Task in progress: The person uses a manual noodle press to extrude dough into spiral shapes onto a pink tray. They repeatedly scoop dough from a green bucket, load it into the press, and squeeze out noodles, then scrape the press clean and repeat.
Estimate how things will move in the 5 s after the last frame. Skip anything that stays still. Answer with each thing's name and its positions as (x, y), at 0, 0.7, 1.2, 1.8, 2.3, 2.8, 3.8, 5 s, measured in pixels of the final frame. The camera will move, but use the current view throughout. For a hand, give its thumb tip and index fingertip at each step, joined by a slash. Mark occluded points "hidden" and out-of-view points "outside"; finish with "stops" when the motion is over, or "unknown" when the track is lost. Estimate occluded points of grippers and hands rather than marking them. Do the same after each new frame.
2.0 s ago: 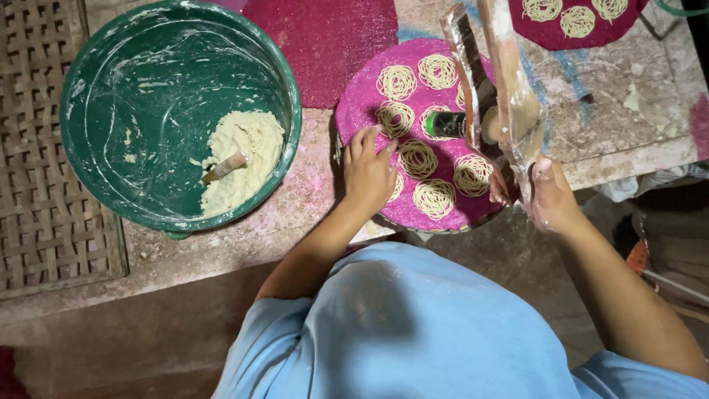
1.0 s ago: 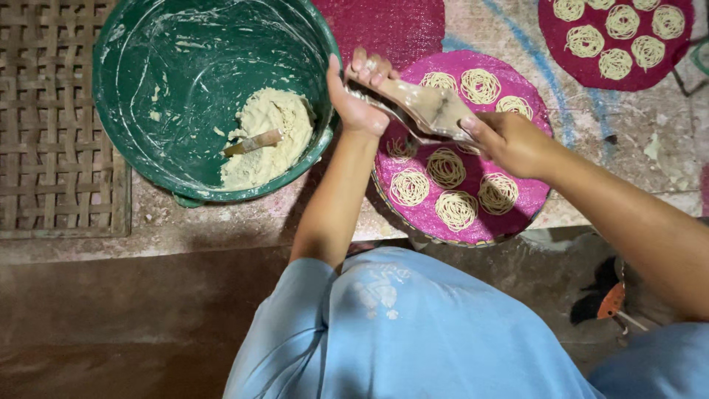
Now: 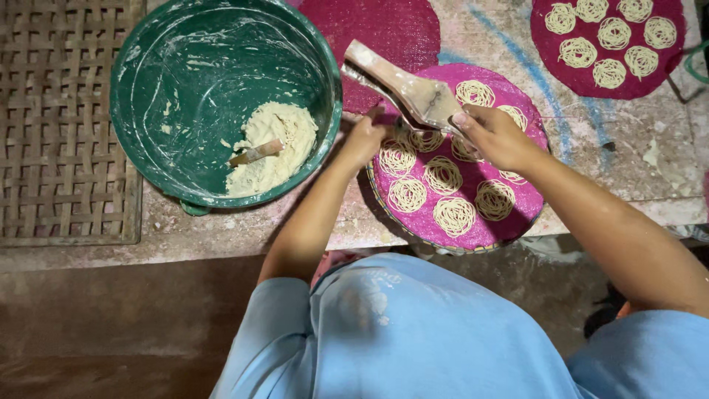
wooden hand noodle press: (419, 100) (417, 72) (409, 66) (428, 53) (458, 36) (593, 153) (566, 184) (566, 184)
raw noodle spiral: hidden hidden (396, 112) (396, 112) (396, 112) (396, 112) (396, 112) (385, 83)
left hand: (382, 130)/(382, 113) (340, 12)/(355, 32) (336, 4)/(348, 26) (370, 27)/(399, 42) (384, 57)/(380, 62) (369, 129)/(369, 108) (370, 133)/(367, 118) (340, 179)/(334, 159)
right hand: (458, 117)/(452, 127) (456, 83)/(458, 101) (444, 70)/(447, 87) (470, 60)/(460, 73) (490, 63)/(478, 84) (583, 186)/(601, 201) (507, 145)/(511, 134) (388, 86)/(389, 79)

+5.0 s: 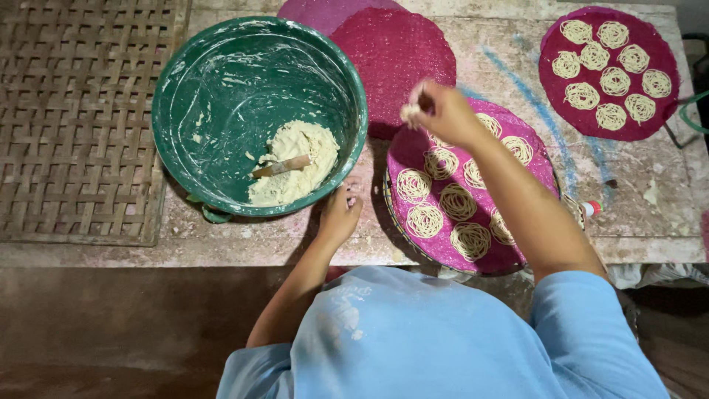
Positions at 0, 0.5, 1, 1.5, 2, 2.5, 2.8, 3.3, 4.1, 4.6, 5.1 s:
wooden hand noodle press: (576, 211) (575, 216) (574, 222) (361, 217) (266, 251) (248, 156) (213, 136) (204, 146) (238, 104) (195, 106) (184, 112)
small wooden spatula: (281, 167) (281, 167) (281, 167) (281, 167) (281, 167) (281, 167) (257, 163) (240, 66) (261, 104) (250, 108) (283, 143)
left hand: (361, 199)/(356, 180) (383, 190)/(388, 179) (404, 262)/(408, 258) (393, 209)/(399, 176) (246, 252)/(268, 226) (230, 170)/(250, 168) (212, 156)/(222, 152) (189, 173)/(200, 157) (250, 128)/(251, 116) (205, 111)/(163, 50) (191, 116)/(145, 68)
right hand: (415, 116)/(415, 109) (502, 122)/(501, 94) (564, 246)/(591, 238) (442, 261)/(449, 218) (309, 253)/(318, 231) (283, 71)/(266, 51) (290, 174)/(283, 159) (308, 86)/(286, 60) (285, 120)/(272, 105) (284, 133)/(274, 112) (307, 147)/(309, 145)

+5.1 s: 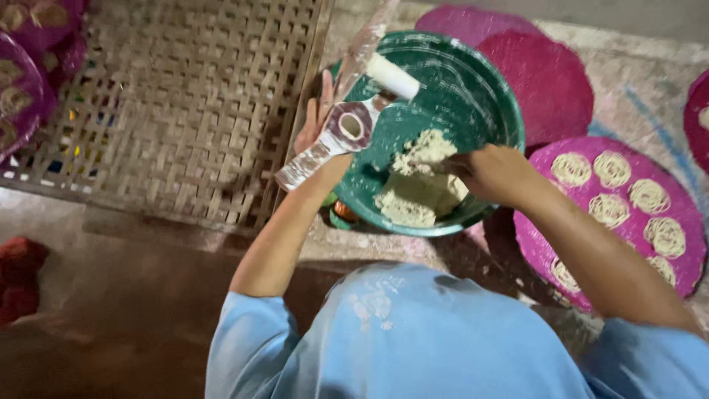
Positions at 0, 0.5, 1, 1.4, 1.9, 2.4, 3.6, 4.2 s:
wooden hand noodle press: (350, 122) (361, 139) (370, 143) (387, 155) (354, 106) (366, 101) (357, 117) (375, 101)
small wooden spatula: (441, 166) (426, 186) (456, 152) (417, 159) (395, 133) (402, 148) (429, 113) (396, 185)
left hand: (356, 126)/(342, 78) (367, 138)/(337, 92) (390, 147)/(393, 111) (402, 163)/(409, 127) (372, 118)/(364, 90) (375, 103)/(355, 62) (383, 123)/(372, 79) (388, 136)/(387, 121)
right hand: (460, 173)/(458, 170) (445, 211)/(449, 206) (480, 162)/(460, 152) (437, 170)/(418, 156) (449, 174)/(428, 144) (432, 173)/(422, 146) (472, 144)/(465, 126) (457, 191)/(451, 149)

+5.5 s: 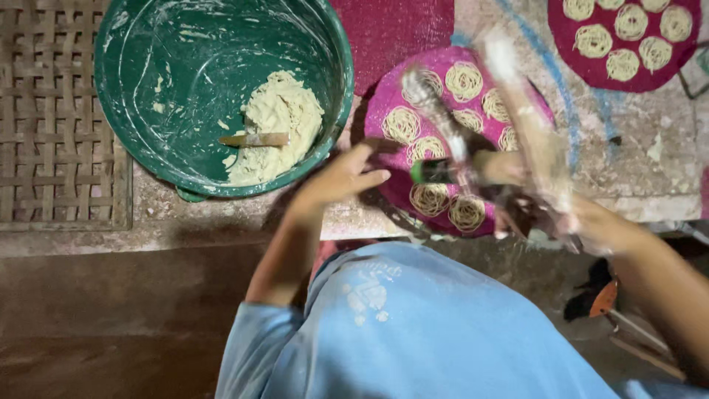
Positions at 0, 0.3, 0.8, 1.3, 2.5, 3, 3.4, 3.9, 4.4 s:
wooden hand noodle press: (504, 161) (579, 126) (455, 190) (422, 166) (435, 136) (640, 117) (581, 170) (587, 173) (587, 173)
round woven bamboo tray: (456, 146) (458, 147) (469, 151) (469, 151) (469, 151) (469, 151) (452, 153) (422, 146) (422, 146)
left hand: (391, 175)/(393, 141) (381, 171)/(363, 153) (348, 139)/(401, 91) (322, 113)/(340, 121) (367, 132)/(387, 135) (356, 174)/(356, 153) (363, 157)/(361, 144) (365, 141)/(359, 136) (362, 138)/(354, 133)
right hand: (567, 215)/(501, 185) (621, 200)/(542, 163) (516, 207)/(480, 238) (472, 192)/(473, 192) (482, 161)/(475, 173) (610, 164)/(614, 169) (568, 196)/(601, 199) (550, 134)/(555, 127) (534, 125)/(545, 122)

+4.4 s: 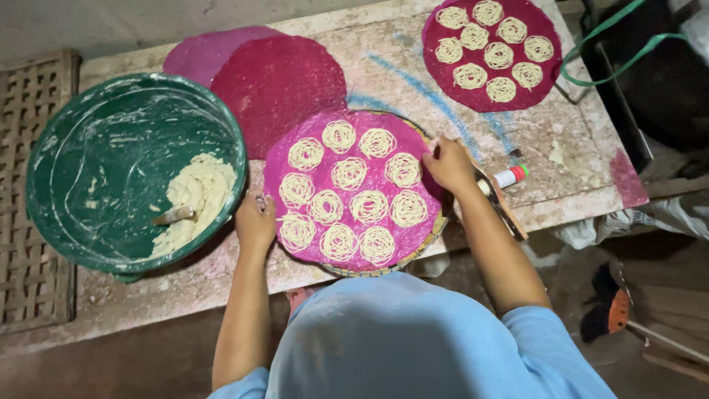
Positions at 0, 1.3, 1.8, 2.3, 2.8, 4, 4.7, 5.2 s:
bright pink round mesh mat: (352, 191) (420, 28) (408, 71) stops
dark red round mesh mat: (279, 94) (279, 94) (279, 94) (279, 94) (270, 87) (355, 173) (363, 190) (346, 183)
round woven bamboo tray: (363, 194) (363, 194) (365, 176) (374, 189) (353, 189) (353, 189) (362, 196) (358, 188)
left hand: (269, 197)/(264, 194) outside (314, 102)/(298, 96) (292, 182)/(287, 162) (263, 244)/(252, 223) (276, 206)/(289, 200) (317, 237)/(307, 217) (295, 229)/(269, 203)
right hand: (421, 155)/(431, 151) outside (436, 127)/(443, 119) (443, 153)/(451, 136) (308, 89)/(317, 80) (386, 235)/(367, 220) (430, 140)/(450, 107) (485, 220)/(515, 210)

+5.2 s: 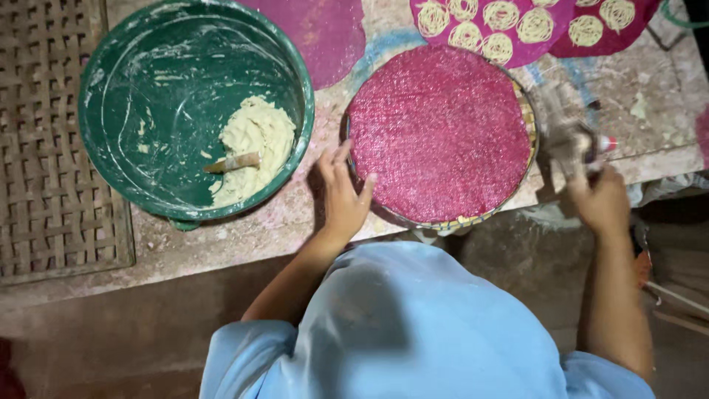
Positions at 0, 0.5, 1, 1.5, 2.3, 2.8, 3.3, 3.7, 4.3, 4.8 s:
wooden hand noodle press: (574, 142) (440, 165) (410, 155) (413, 149) (444, 109) (396, 98) (390, 84) (397, 76) (420, 56) (503, 89)
left hand: (372, 177)/(347, 148) (324, 81)/(382, 70) (300, 100)/(329, 112) (305, 92)/(332, 107) (369, 176)/(374, 145) (290, 52)/(322, 65) (285, 37)/(320, 54) (293, 31)/(326, 46) (358, 134)/(362, 116) (358, 147)/(358, 138)
right hand: (563, 175)/(596, 165) (485, 187)/(464, 222) (447, 162)/(462, 202) (453, 155)/(466, 190) (482, 129)/(476, 160) (433, 101)/(445, 134) (424, 90)/(437, 115) (437, 79)/(457, 108) (455, 74)/(450, 103) (530, 130)/(487, 124)

